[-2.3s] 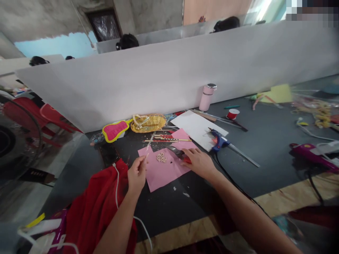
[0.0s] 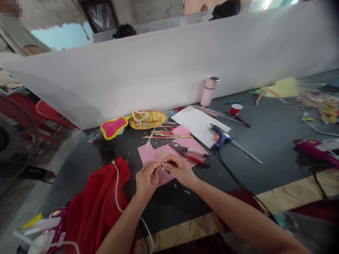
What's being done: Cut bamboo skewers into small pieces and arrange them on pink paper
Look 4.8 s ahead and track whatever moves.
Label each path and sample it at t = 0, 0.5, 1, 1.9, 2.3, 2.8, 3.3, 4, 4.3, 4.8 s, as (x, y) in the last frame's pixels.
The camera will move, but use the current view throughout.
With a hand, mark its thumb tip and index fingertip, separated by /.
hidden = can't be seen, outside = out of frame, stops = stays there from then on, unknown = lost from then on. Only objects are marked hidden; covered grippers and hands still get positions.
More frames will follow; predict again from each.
thin pale pink stick: (159, 166) (159, 165) (160, 166) (160, 166) (160, 166) (160, 166) (160, 166) (160, 166) (160, 166) (150, 162)
left hand: (158, 168)/(162, 165) (159, 167)/(161, 166) (159, 167)/(160, 166) (160, 168)/(161, 168) (160, 169)/(161, 169) (160, 169)/(161, 169) (160, 169)/(162, 169) (160, 170)/(161, 169) (159, 169)/(160, 169) (152, 164)/(152, 162)
right hand: (163, 165)/(163, 164) (162, 166)/(162, 164) (162, 165)/(163, 167) (162, 166)/(164, 168) (162, 166)/(164, 169) (162, 166)/(164, 169) (163, 166)/(164, 169) (163, 166)/(164, 169) (163, 165)/(163, 169) (172, 153)/(167, 150)

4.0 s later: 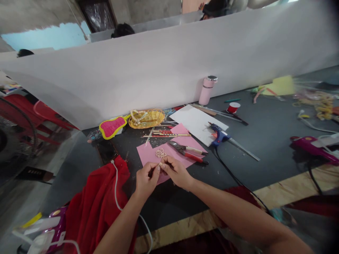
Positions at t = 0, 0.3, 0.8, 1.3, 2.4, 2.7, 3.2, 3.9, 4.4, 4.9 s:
red-handled scissors: (185, 150) (185, 150) (185, 150) (184, 151) (174, 158) (169, 165) (169, 166) (170, 166) (170, 167) (171, 164)
thin pale pink stick: (159, 164) (159, 164) (149, 160) (151, 161) (147, 159) (146, 158) (146, 159) (146, 160) (147, 161) (148, 158)
left hand: (158, 168)/(160, 167) (158, 167)/(159, 167) (150, 162)/(151, 161) (151, 163)/(152, 161) unknown
right hand: (161, 164)/(162, 167) (161, 163)/(162, 167) (170, 151)/(165, 148) (184, 152)/(186, 151) (182, 167)/(174, 164) (179, 172)/(171, 170) (177, 174)/(168, 171) (177, 174)/(166, 159) (177, 175)/(166, 162) (179, 172)/(167, 158)

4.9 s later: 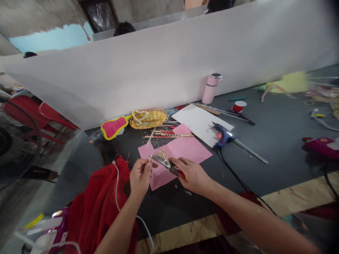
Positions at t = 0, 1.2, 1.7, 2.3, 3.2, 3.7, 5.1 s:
left hand: (150, 163)/(151, 164) (153, 168)/(151, 172) (155, 163)/(154, 163) (154, 164)/(152, 168) (155, 166)/(151, 171) (156, 163)/(155, 164) (156, 165)/(152, 170)

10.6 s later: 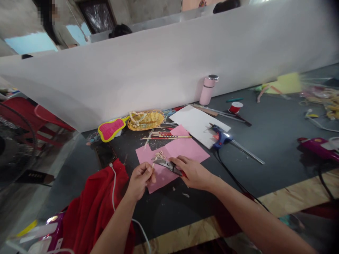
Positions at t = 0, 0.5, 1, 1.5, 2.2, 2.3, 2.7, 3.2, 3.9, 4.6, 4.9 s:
red-handled scissors: (174, 167) (173, 166) (174, 168) (172, 168) (172, 170) (172, 170) (172, 168) (172, 169) (175, 160) (190, 147) (188, 145)
thin pale pink stick: (153, 167) (152, 163) (152, 169) (151, 165) (152, 164) (152, 164) (151, 164) (152, 165) (149, 161) stops
left hand: (153, 167)/(151, 173) (153, 165)/(153, 169) (154, 170)/(150, 174) (153, 166)/(152, 172) (154, 166)/(153, 172) (154, 166)/(153, 172) (153, 166)/(152, 171) (154, 166)/(153, 172) (151, 164)/(150, 170) (150, 165)/(152, 161) (150, 166)/(153, 163)
right hand: (183, 174)/(169, 160) (181, 173)/(170, 160) (183, 175)/(168, 161) (181, 175)/(169, 161) (180, 177)/(171, 163) (180, 177)/(171, 164) (180, 176)/(169, 162) (180, 177)/(170, 163) (180, 167)/(175, 155) (189, 151)/(189, 142) (184, 156)/(180, 155)

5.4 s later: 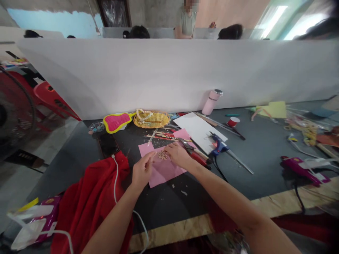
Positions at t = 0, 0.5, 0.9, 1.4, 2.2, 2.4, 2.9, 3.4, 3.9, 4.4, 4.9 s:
thin pale pink stick: (153, 156) (153, 155) (153, 154) (153, 156) (162, 164) stops
left hand: (153, 160)/(156, 153) (152, 160)/(155, 153) (151, 160)/(155, 153) (150, 161)/(155, 153) (160, 165)/(163, 163) (161, 166)/(164, 164) (161, 166)/(163, 166) (162, 167)/(163, 165) (163, 168)/(164, 167) (161, 167)/(163, 164) (161, 167)/(162, 166)
right hand: (169, 152)/(166, 152) (169, 153)/(164, 152) (163, 154)/(160, 154) (162, 152)/(161, 153) (169, 164)/(168, 163) (169, 165)/(167, 163) (168, 164)/(167, 164) (169, 164)/(167, 163) (170, 163)/(168, 162) (166, 164)/(164, 167) (167, 164)/(165, 166)

